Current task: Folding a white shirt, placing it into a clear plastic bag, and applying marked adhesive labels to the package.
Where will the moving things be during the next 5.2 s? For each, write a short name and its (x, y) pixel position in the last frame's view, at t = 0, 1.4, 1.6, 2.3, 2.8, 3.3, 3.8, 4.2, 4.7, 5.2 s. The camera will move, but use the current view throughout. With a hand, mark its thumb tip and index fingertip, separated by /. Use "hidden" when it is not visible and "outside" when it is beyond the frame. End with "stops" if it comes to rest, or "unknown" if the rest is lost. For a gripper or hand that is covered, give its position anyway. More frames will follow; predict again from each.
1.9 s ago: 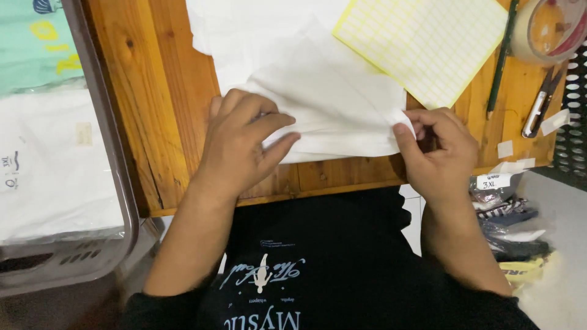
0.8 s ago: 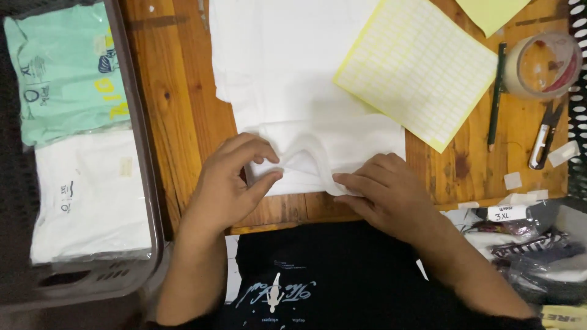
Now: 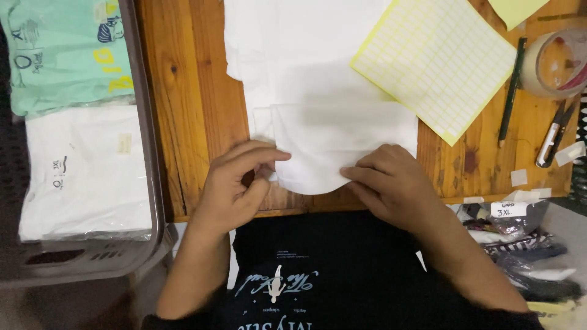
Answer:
left hand: (264, 171)/(289, 156) (288, 138)/(294, 147) (290, 146)/(292, 142) (294, 138)/(290, 130) (347, 144)/(358, 141) (377, 141)/(399, 131) (379, 138)/(385, 152) (381, 175)/(379, 175) (365, 152)/(375, 154) (366, 153)/(384, 149)
right hand: (348, 180)/(344, 173) (375, 122)/(363, 133) (377, 128)/(369, 127) (384, 104)/(385, 98) (385, 100)/(386, 96) (411, 162)/(415, 163) (419, 158)/(430, 150) (413, 164)/(410, 156) (414, 164)/(413, 167) (403, 162)/(401, 161)

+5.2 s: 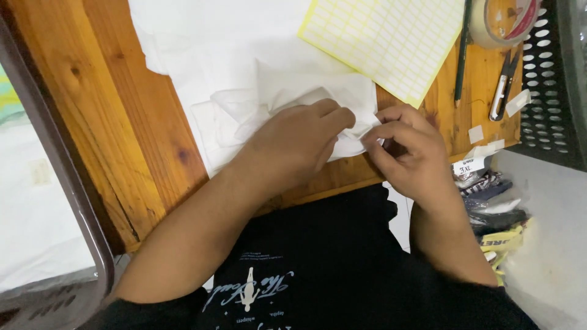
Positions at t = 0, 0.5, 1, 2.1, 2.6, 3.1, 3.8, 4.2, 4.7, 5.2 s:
white shirt: (254, 73) (253, 72) (251, 76) (262, 80) (263, 80) (264, 58) (265, 73) (274, 70) (276, 71) (270, 76)
black and silver thread snips: (503, 86) (503, 86) (503, 86) (503, 86) (503, 86) (503, 86) (531, 106) (488, 113) (426, 122) (434, 116)
left hand: (329, 137)/(347, 129) (330, 154)/(330, 142) (286, 121)/(292, 133) (258, 144)/(286, 120) (311, 134)/(286, 143) (341, 150)/(345, 129) (342, 148)/(342, 135) (350, 137)/(346, 139) (362, 142)/(354, 129) (360, 136)/(361, 125)
right hand: (368, 140)/(366, 140) (365, 140)/(357, 121) (359, 134)/(352, 118) (335, 153)/(331, 118) (336, 153)/(342, 130) (484, 94)/(480, 92) (511, 105)/(516, 87) (367, 142)/(375, 102) (378, 130)/(389, 104) (386, 121)/(396, 96)

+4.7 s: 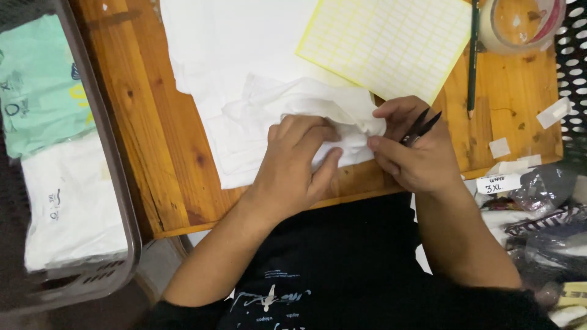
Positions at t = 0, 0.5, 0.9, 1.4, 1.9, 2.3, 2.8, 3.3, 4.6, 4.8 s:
white shirt: (264, 90) (262, 94) (257, 92) (257, 90) (256, 94) (257, 94) (256, 95) (254, 93) stops
black and silver thread snips: (415, 134) (420, 128) (403, 130) (410, 132) (417, 125) (419, 126) (380, 144) (383, 137) (373, 110) (385, 135)
left hand: (340, 152)/(338, 140) (344, 147)/(345, 136) (333, 137)/(336, 135) (321, 137)/(329, 136) (327, 141)/(329, 127) (320, 136)/(325, 137) (318, 150)/(328, 142) (293, 145)/(303, 144) (301, 140)/(308, 138) (302, 135)/(312, 129)
right hand: (368, 141)/(375, 117) (372, 133)/(381, 109) (359, 134)/(368, 105) (371, 126)/(373, 126) (378, 123)/(382, 129) (369, 119)/(383, 105) (344, 142)/(346, 135) (344, 145)/(345, 136) (333, 106)/(331, 105) (333, 149)/(335, 129)

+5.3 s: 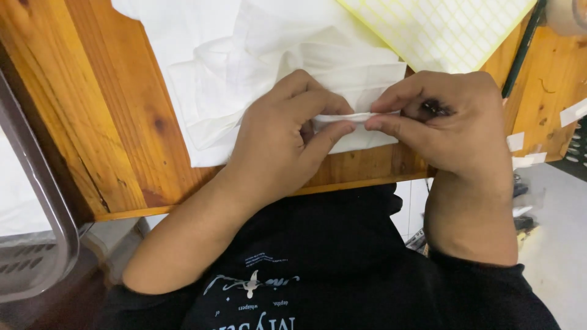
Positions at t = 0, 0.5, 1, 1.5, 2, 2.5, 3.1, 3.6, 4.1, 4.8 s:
black and silver thread snips: (434, 108) (443, 117) (443, 112) (453, 118) (407, 128) (388, 118) (385, 119) stops
left hand: (352, 123)/(348, 113) (347, 118)/(354, 115) (360, 122)/(358, 117) (358, 121)/(361, 114) (359, 123)/(363, 117) (353, 118)/(357, 115) stops
right hand: (366, 121)/(378, 109) (370, 115)/(384, 108) (380, 109)/(392, 94) (426, 130)/(444, 73) (379, 145)/(399, 112) (371, 129)/(393, 111) (372, 127)/(391, 109) (371, 130)/(390, 109) (372, 126)/(391, 110) (372, 123)/(394, 117)

